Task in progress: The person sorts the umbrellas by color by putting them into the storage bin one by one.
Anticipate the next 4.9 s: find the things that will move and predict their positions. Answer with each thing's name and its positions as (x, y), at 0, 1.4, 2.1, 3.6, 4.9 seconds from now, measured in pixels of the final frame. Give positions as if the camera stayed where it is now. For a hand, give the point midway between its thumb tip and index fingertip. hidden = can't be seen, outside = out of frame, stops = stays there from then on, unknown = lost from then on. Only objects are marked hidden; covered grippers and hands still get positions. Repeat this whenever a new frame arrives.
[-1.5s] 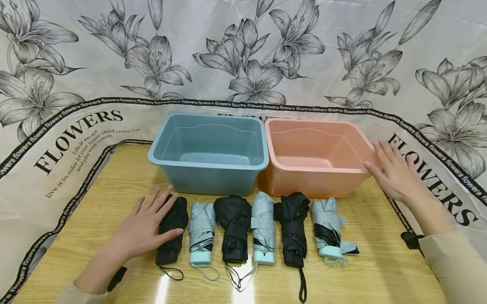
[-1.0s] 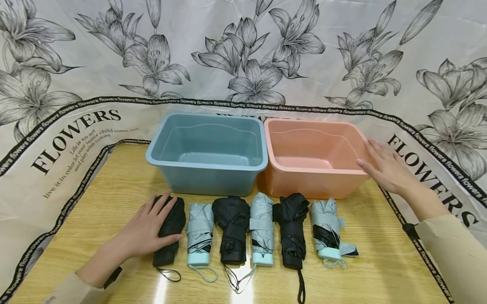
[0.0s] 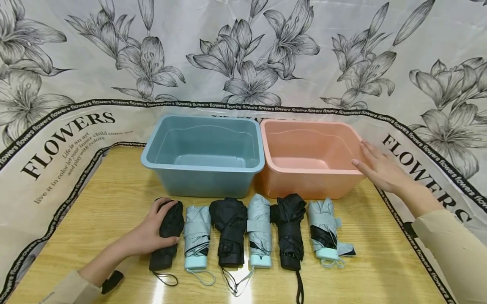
black folded umbrella: (167, 232) (178, 216) (195, 143) (198, 159) (194, 158)
left hand: (188, 218) (195, 200) (207, 133) (205, 156) (205, 145)

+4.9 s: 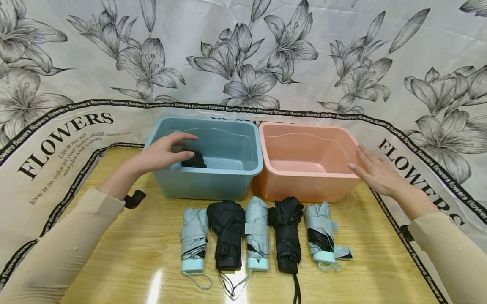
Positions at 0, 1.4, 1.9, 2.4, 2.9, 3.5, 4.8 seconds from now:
light blue folded umbrella: (194, 239) (194, 239) (194, 239) (195, 239) (194, 239) (191, 240) (226, 203)
left hand: (203, 146) (202, 212) (208, 221) (211, 222) (210, 222) (206, 223) (235, 193)

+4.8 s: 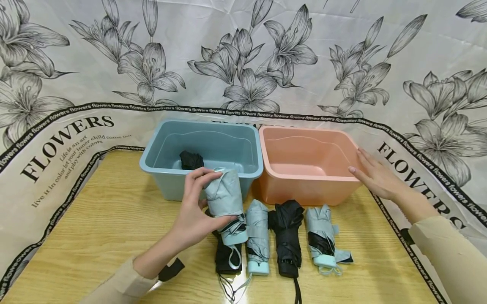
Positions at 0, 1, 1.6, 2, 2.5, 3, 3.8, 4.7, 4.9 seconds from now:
light blue folded umbrella: (227, 205) (296, 126) (300, 134) (296, 148) (289, 157) (286, 162) (282, 165) stops
left hand: (236, 195) (307, 114) (312, 124) (309, 139) (302, 154) (298, 161) (303, 156) (316, 130) (301, 128)

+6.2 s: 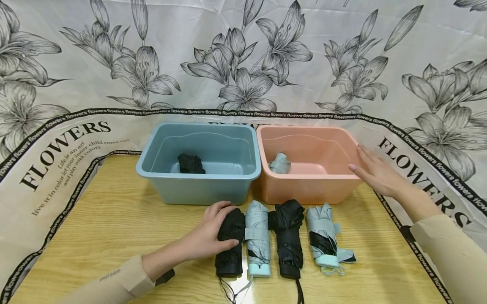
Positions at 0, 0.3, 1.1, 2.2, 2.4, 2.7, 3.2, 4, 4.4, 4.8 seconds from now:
black folded umbrella: (230, 241) (229, 241) (231, 242) (226, 240) (225, 237) (222, 229) (211, 188) (198, 128) (205, 145) (209, 155)
left hand: (245, 222) (246, 225) (248, 228) (243, 224) (242, 221) (238, 212) (225, 172) (213, 114) (220, 132) (223, 146)

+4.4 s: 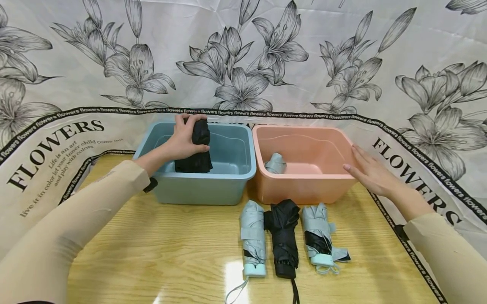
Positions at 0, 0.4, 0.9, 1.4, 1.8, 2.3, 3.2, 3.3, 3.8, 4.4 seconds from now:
black folded umbrella: (201, 144) (204, 154) (207, 160) (209, 164) stops
left hand: (215, 131) (219, 146) (221, 158) (220, 162) (218, 165) (221, 157) (229, 153) (234, 162) (263, 208) (266, 218)

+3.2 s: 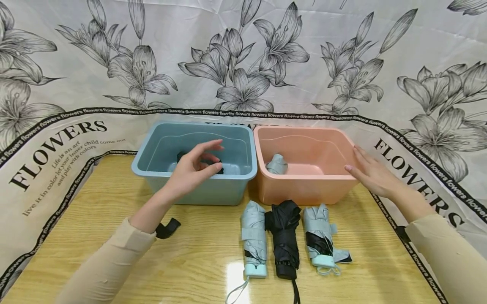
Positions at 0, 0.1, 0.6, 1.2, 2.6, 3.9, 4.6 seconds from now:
light blue folded umbrella: (253, 238) (253, 238) (253, 238) (253, 238) (254, 236) (285, 155) (300, 136)
left hand: (230, 153) (235, 162) (264, 208) (267, 219) (268, 218) (290, 139) (306, 119)

